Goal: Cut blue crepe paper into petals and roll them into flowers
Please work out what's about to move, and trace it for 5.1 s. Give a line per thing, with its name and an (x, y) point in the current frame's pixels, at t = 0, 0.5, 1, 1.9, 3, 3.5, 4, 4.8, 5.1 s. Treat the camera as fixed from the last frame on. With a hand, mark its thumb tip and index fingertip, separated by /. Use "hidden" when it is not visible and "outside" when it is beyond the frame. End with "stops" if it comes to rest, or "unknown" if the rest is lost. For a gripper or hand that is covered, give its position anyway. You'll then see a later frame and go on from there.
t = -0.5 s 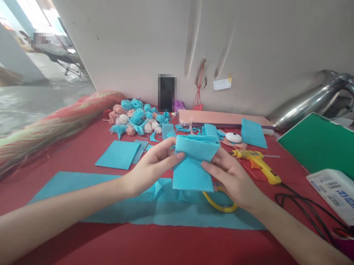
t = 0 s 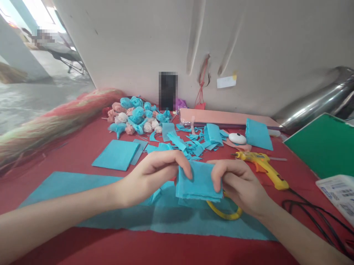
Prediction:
folded blue crepe paper piece: (200, 181) (196, 180) (196, 170) (197, 171) (187, 218) (193, 170) (194, 155) (198, 179) (198, 174)
left hand: (179, 168)/(191, 184) (176, 167)/(189, 186) (174, 162)/(178, 183) (181, 161)/(176, 180) (186, 203)/(167, 208) (183, 161)/(166, 180) (181, 150)/(171, 172) (192, 172)/(191, 180) (191, 168)/(189, 176)
right hand: (213, 173)/(217, 192) (212, 171)/(215, 191) (209, 164)/(207, 182) (212, 164)/(213, 182) (194, 211)/(206, 235) unknown

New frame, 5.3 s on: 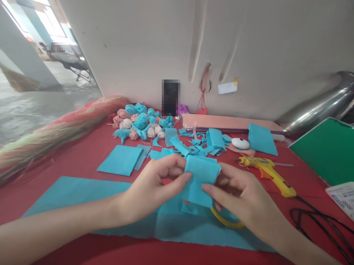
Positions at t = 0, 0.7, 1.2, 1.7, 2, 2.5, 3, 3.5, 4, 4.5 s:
folded blue crepe paper piece: (200, 180) (199, 176) (197, 173) (195, 173) (202, 175) (207, 185) (209, 205) (207, 200) (210, 196) (210, 194)
left hand: (194, 176)/(192, 180) (192, 171)/(194, 159) (197, 190)/(201, 155) (187, 167)/(189, 177) (195, 178)/(198, 186) (194, 181)/(210, 184) (191, 194)/(215, 212) (186, 192)/(204, 230) (185, 196)/(174, 233) (181, 197)/(170, 220)
right hand: (202, 185)/(200, 185) (205, 178)/(200, 172) (202, 180)/(198, 155) (200, 186)/(198, 174) (209, 173)/(208, 173) (220, 179)/(204, 177) (221, 196)/(219, 215) (224, 198)/(235, 224) (228, 193)/(241, 217) (228, 195)/(241, 222)

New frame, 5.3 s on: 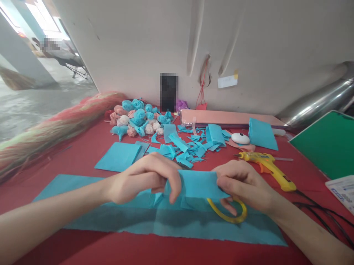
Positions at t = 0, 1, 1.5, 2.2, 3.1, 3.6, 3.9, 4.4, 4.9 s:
folded blue crepe paper piece: (197, 185) (189, 196) (188, 203) (189, 194) (199, 225) (194, 184) (193, 190) (202, 189) (202, 220)
left hand: (166, 184)/(164, 206) (194, 215)/(177, 219) (192, 223)/(187, 227) (196, 213)/(180, 226) (198, 247)/(177, 259) (208, 200)/(201, 196) (201, 196)/(196, 184) (199, 204)/(201, 228) (184, 213)/(217, 219)
right hand: (214, 181)/(234, 199) (198, 185)/(215, 202) (197, 198)/(203, 229) (202, 200)/(209, 223) (216, 207)/(244, 234) (198, 173)/(203, 185) (199, 170)/(205, 187) (208, 170)/(211, 179) (206, 185)/(206, 193)

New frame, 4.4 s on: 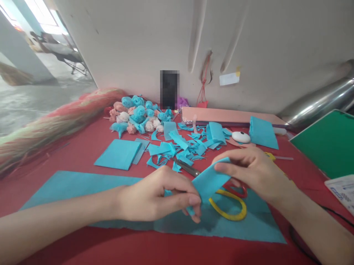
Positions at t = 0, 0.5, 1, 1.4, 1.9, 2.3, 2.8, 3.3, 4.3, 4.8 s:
folded blue crepe paper piece: (204, 186) (203, 218) (203, 205) (198, 194) (193, 184) (205, 175) (209, 186) (200, 213) (197, 214) (199, 207)
left hand: (201, 202)/(202, 226) (185, 210)/(219, 216) (196, 214)/(190, 217) (189, 184)/(201, 177) (202, 185)/(204, 206) (205, 184)/(207, 210) (189, 176)/(191, 188) (190, 216)/(211, 212) (188, 203)/(207, 218) (190, 215)/(207, 216)
right hand: (210, 167)/(212, 177) (208, 183)/(207, 191) (196, 189)/(193, 193) (203, 172)/(197, 179) (201, 166)/(198, 178) (203, 161)/(191, 171) (205, 160)/(199, 174) (195, 180)/(180, 183) (193, 176)/(195, 194) (191, 176)/(179, 182)

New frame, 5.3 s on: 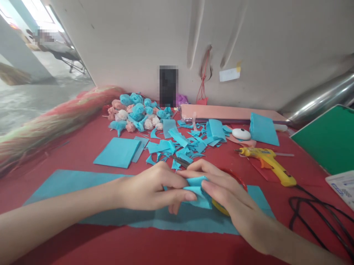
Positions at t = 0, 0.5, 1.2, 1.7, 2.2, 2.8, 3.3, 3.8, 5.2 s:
folded blue crepe paper piece: (198, 194) (200, 198) (194, 186) (199, 186) (194, 194) (194, 185) (192, 187) (191, 178) (185, 168)
left hand: (195, 196)/(179, 217) (195, 204)/(180, 223) (195, 194)/(180, 212) (194, 197)/(186, 176) (196, 201)/(197, 194) (196, 190)/(196, 178) (190, 179)/(184, 181) (193, 166)/(175, 185) (183, 150)/(182, 195)
right hand: (197, 179)/(172, 175) (204, 183)/(177, 199) (200, 188)/(178, 175) (213, 191)/(195, 182) (209, 201)/(192, 186) (209, 187)/(197, 181) (202, 183)/(203, 197) (197, 170)/(207, 194) (198, 180)/(191, 165)

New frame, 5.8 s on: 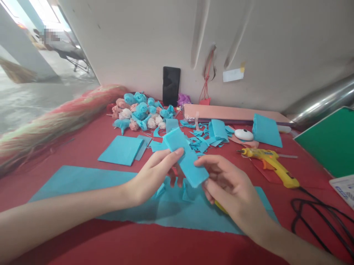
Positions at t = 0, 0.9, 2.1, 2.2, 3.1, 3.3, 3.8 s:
folded blue crepe paper piece: (186, 158) (190, 198) (196, 195) (196, 194) (198, 182) (197, 182) (193, 185)
left hand: (185, 153)/(182, 183) (204, 196)/(208, 209) (206, 213)/(220, 222) (201, 215)/(217, 222) (210, 194)/(202, 216) (209, 197)/(206, 211) (194, 173)/(209, 210)
right hand: (204, 180)/(196, 166) (193, 175)/(201, 182) (196, 170)/(189, 178) (196, 170)/(190, 178) (188, 176)/(174, 174) (192, 171)/(176, 171) (195, 165)/(180, 172)

